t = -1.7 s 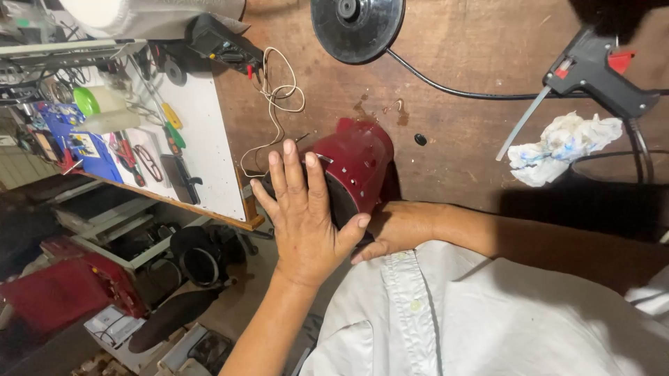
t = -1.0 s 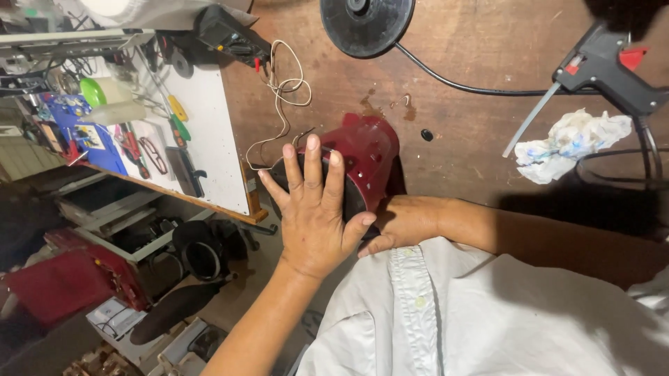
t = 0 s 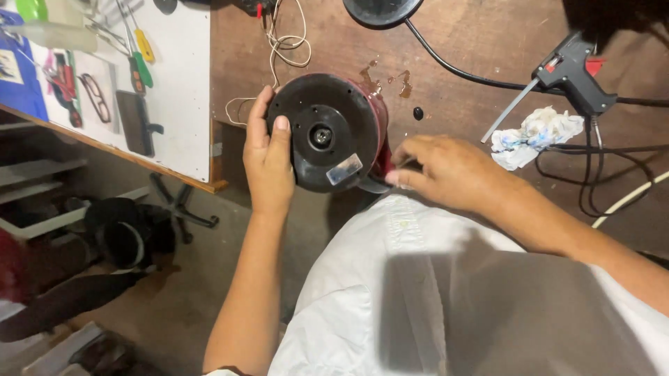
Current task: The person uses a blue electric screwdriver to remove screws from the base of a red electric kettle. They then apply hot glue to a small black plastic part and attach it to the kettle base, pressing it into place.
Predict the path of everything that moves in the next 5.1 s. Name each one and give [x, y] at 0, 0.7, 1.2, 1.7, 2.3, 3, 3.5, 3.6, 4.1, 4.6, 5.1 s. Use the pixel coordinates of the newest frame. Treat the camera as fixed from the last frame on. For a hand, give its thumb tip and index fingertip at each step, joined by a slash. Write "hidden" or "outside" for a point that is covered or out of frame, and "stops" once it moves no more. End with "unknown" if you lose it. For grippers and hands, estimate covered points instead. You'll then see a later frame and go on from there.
red electric kettle: [329, 131] [322, 145] [312, 144] [318, 139] [344, 130] [345, 114] stops
left hand: [280, 120]/[265, 89] [367, 175]/[289, 109] [330, 158]/[288, 98] [293, 126]/[295, 87] [288, 116]/[289, 87] [225, 64]/[232, 43] outside outside [207, 38]/[211, 37] [283, 130]/[290, 144] [300, 111]/[286, 57]
right hand: [393, 180]/[397, 165] [298, 138]/[316, 60] [314, 128]/[317, 59] [327, 119]/[325, 53] [371, 91]/[379, 64] [365, 89]/[384, 48] [372, 98]/[402, 67] [332, 97]/[366, 65] [309, 118]/[324, 111] [273, 134]/[276, 129] [325, 93]/[327, 86]

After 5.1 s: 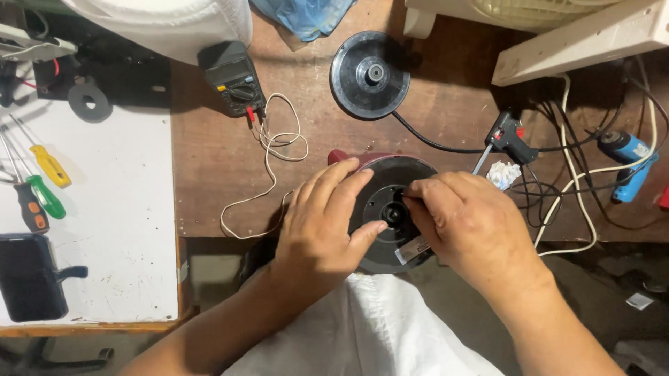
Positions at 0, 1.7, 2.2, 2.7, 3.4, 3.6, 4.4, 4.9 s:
red electric kettle: [382, 207] [358, 204] [374, 208] [389, 215] [397, 212] stops
blue electric screwdriver: [630, 160] [634, 161] [621, 184] [597, 225] [540, 241] [539, 241] [510, 238] [515, 234]
left hand: [382, 222]/[367, 173] [373, 205]/[356, 155] [384, 207]/[366, 156] [383, 217]/[368, 167] [390, 214]/[374, 167] stops
right hand: [411, 200]/[417, 194] [619, 180]/[625, 180] unknown

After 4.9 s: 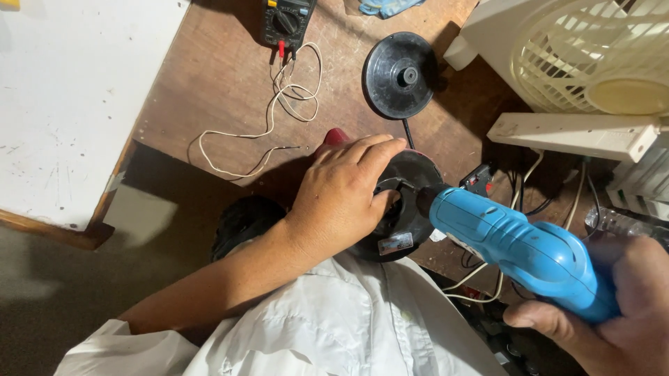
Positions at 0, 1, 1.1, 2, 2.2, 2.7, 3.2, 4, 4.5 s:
red electric kettle: [387, 201] [394, 202] [394, 202] [412, 211] [377, 204] [454, 193] [376, 191] [301, 173] [367, 193]
blue electric screwdriver: [517, 248] [542, 223] [511, 211] [457, 188] stops
left hand: [390, 194]/[402, 143] [373, 178]/[396, 140] [373, 173]/[394, 137] [371, 189]/[380, 127] [335, 209]/[327, 150] [431, 226]/[423, 153] [416, 265]/[458, 185] [248, 175]/[230, 96] [305, 139]/[299, 137]
right hand: [512, 313]/[541, 244] [564, 255]/[543, 221] [535, 235]/[507, 216] [455, 211]/[486, 179] [377, 197]/[398, 142] [546, 151]/[498, 152] [462, 159]/[435, 154] [376, 153]/[359, 139] [442, 188]/[433, 153]

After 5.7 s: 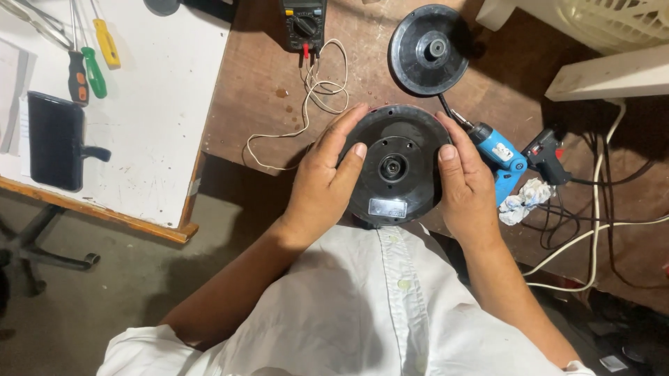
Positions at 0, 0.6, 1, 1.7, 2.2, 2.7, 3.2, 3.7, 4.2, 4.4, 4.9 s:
blue electric screwdriver: [503, 157] [503, 157] [503, 157] [503, 157] [503, 157] [496, 153] [503, 159] [519, 177] [545, 187] [581, 207] [520, 232]
left hand: [359, 148]/[365, 107] [360, 134]/[364, 94] [361, 138]/[364, 98] [364, 146]/[367, 114] [366, 154]/[362, 119] [366, 160]/[350, 103] [230, 15]/[231, 2] outside [236, 4]/[233, 10] [257, 82]/[258, 93] [347, 164]/[358, 156]
right hand: [447, 145]/[441, 112] [452, 128]/[440, 100] [455, 128]/[445, 99] [456, 127]/[438, 108] [457, 123]/[435, 111] [493, 162]/[511, 146] [484, 180]/[511, 175] [493, 233]/[505, 200] [529, 216]/[539, 195] [558, 243]/[553, 202] [502, 272]/[538, 234]

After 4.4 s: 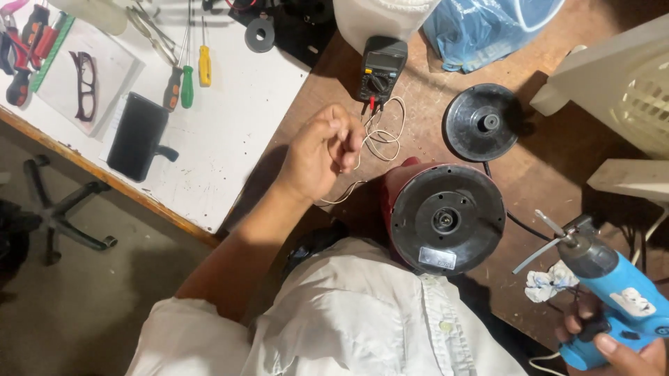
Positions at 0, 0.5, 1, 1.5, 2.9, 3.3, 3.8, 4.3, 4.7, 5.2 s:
blue electric screwdriver: [622, 298] [561, 311] [560, 324] [560, 336] [559, 329] [580, 329] [610, 350] [586, 337] [567, 328] [576, 321]
left hand: [340, 126]/[338, 135] [408, 212]/[419, 207] [427, 220]/[419, 222] [433, 219]/[428, 228] [434, 220]/[434, 230] [446, 222]/[454, 218] [438, 208]/[450, 170] stops
right hand: [597, 330]/[593, 286] [538, 347]/[579, 316] [543, 357]/[588, 331] [542, 367]/[597, 348] [539, 359]/[599, 337] [555, 364]/[607, 343] outside/[646, 372] outside/[608, 341] outside/[574, 317] outside/[598, 307]

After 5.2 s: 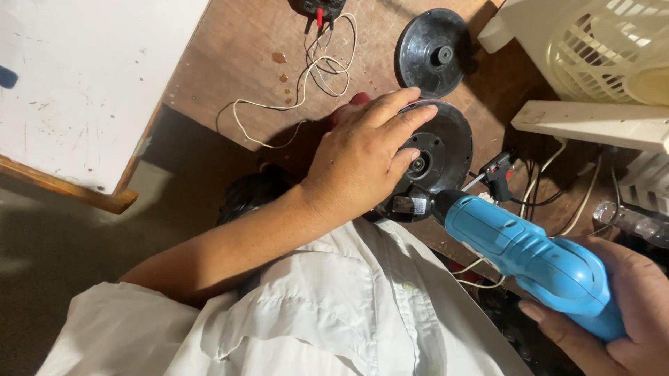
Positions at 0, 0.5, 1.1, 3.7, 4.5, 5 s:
blue electric screwdriver: [531, 256] [520, 261] [516, 263] [558, 250] [531, 251] [521, 248]
left hand: [412, 152]/[431, 112] [411, 154]/[430, 111] [410, 154]/[429, 112] outside outside [425, 146]/[422, 149]
right hand: [527, 308]/[551, 242] [522, 309]/[557, 239] [522, 309]/[546, 237] [544, 295]/[540, 232] [524, 291]/[540, 256] [521, 291]/[531, 242]

